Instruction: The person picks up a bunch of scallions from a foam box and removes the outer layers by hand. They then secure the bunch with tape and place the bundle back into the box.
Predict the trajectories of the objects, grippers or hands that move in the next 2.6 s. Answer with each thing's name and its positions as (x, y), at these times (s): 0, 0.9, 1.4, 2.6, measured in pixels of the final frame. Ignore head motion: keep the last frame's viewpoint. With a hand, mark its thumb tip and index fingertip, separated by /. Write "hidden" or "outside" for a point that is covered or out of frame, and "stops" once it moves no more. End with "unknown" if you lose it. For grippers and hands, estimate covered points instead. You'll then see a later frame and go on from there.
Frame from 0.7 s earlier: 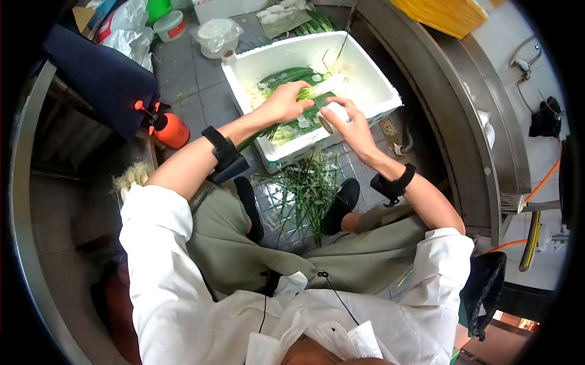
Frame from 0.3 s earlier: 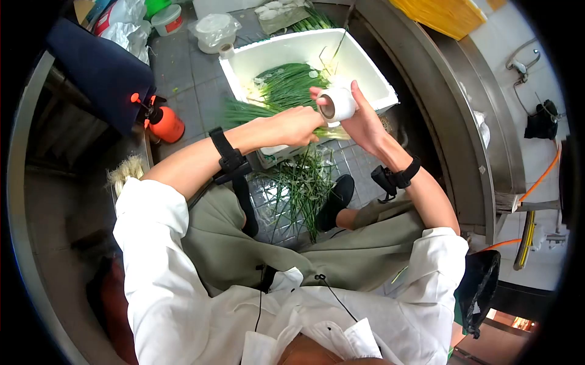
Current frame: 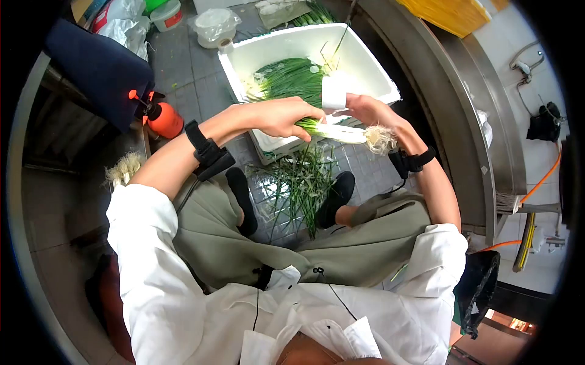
bunch of scallions: (311, 126) (310, 105) (312, 111) (246, 41)
white tape roll: (334, 92) (341, 110) (340, 116) (328, 164)
left hand: (311, 140)/(319, 125) (320, 96)/(320, 96) (331, 107)/(329, 109) (266, 23)/(259, 19)
right hand: (350, 98)/(327, 92) (332, 105)/(334, 104) (329, 109)/(327, 109) (315, 155)/(311, 157)

